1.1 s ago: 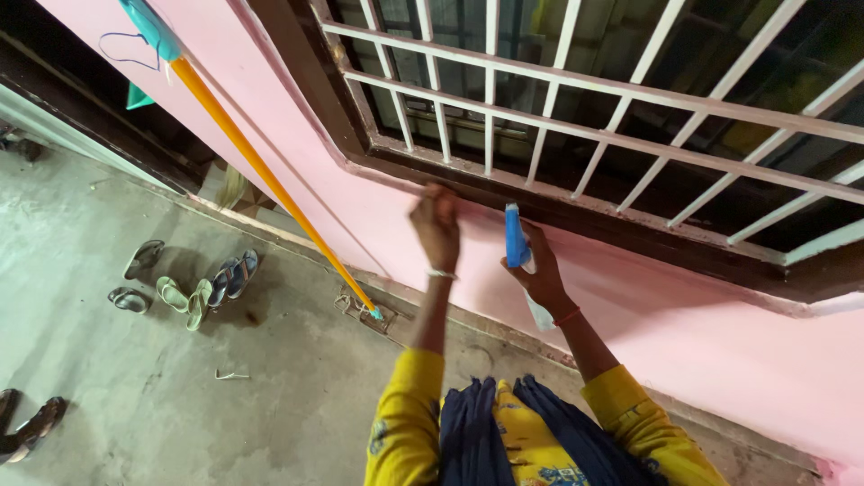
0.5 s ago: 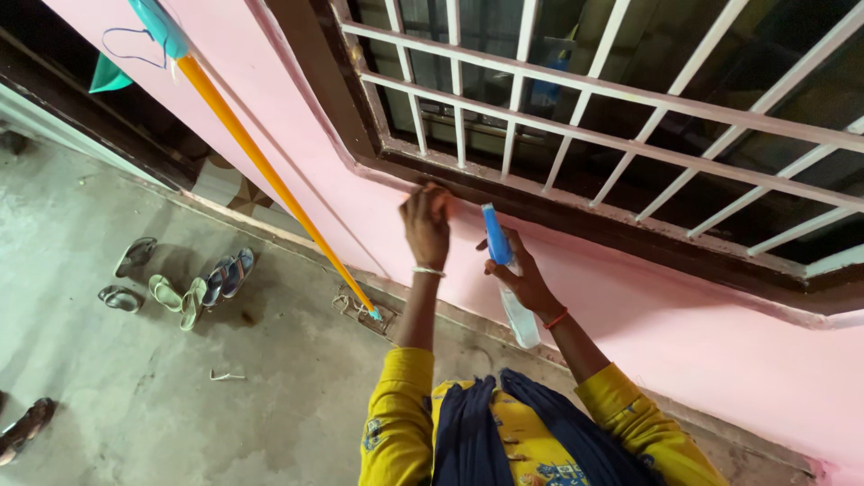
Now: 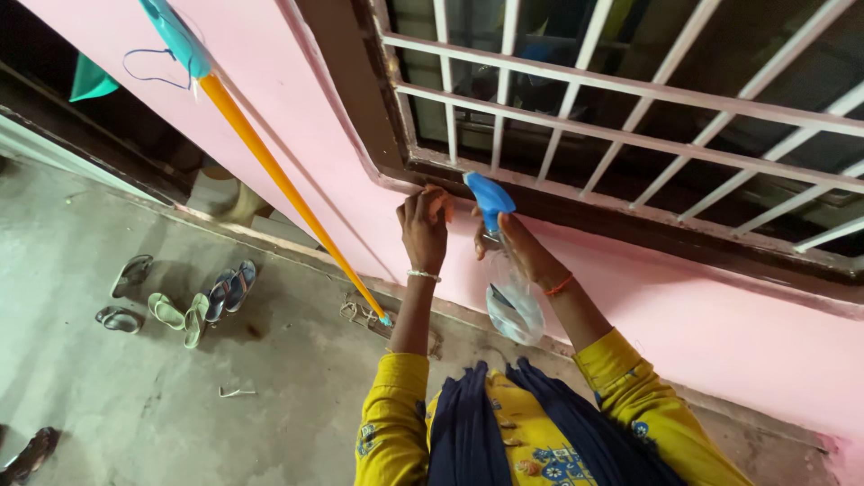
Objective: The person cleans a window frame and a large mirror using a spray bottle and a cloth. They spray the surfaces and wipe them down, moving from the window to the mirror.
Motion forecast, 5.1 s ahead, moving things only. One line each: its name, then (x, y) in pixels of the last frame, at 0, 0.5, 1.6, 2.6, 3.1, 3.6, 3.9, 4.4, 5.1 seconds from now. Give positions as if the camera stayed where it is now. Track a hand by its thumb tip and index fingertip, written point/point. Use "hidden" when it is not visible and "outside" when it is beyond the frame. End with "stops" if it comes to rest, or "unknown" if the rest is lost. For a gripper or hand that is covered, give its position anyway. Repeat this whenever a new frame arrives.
clear spray bottle with blue nozzle: (504, 263) (473, 251) (521, 260) (539, 264) (539, 263) (526, 264) (478, 240) (449, 225) (431, 219)
orange cloth: (437, 205) (434, 203) (495, 192) (491, 186) (421, 164) (425, 185) (381, 114) (384, 163) (389, 182)
left hand: (440, 209)/(440, 191) (438, 212)/(437, 190) (498, 201)/(497, 171) (496, 187)/(498, 169) (422, 172)/(415, 154) (431, 195)/(425, 172) (403, 133)/(392, 113) (388, 173)/(372, 150) (395, 191)/(384, 170)
right hand: (507, 212)/(474, 217) (479, 193)/(449, 205) (512, 228)/(516, 199) (514, 247)/(520, 202) (514, 244)/(517, 205) (508, 239)/(504, 205) (463, 214)/(448, 187) (436, 196)/(423, 175) (414, 193)/(407, 169)

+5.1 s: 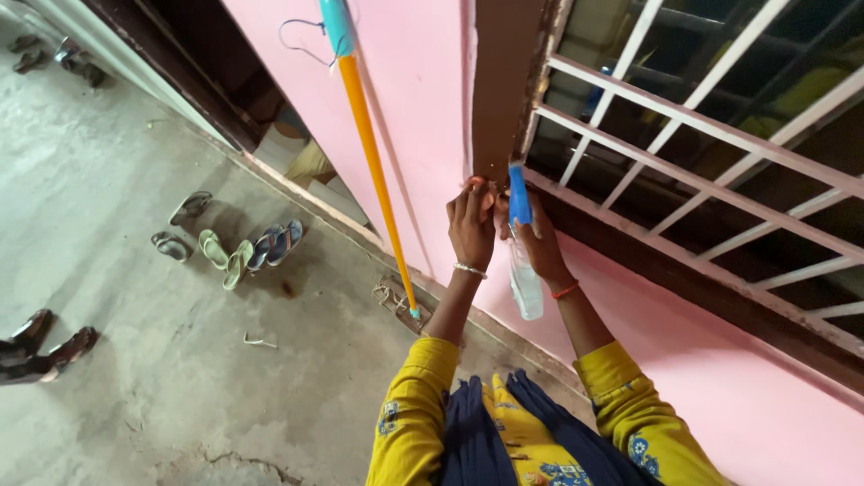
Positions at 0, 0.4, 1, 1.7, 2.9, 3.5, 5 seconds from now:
clear spray bottle with blue nozzle: (524, 246) (523, 254) (543, 266) (560, 281) (567, 283) (568, 282) (609, 315)
orange cloth: (482, 194) (488, 165) (511, 217) (507, 217) (482, 205) (482, 229) (555, 217)
left hand: (486, 205)/(481, 182) (488, 178)/(483, 155) (522, 221)/(513, 205) (520, 233)/(511, 209) (486, 208)/(484, 193) (486, 229)/(485, 212) (576, 234)/(567, 214)
right hand: (515, 217)/(510, 189) (507, 229)/(510, 195) (533, 242)/(534, 210) (536, 251)/(532, 223) (530, 264)/(534, 229) (535, 263)/(539, 215) (589, 298)/(614, 267)

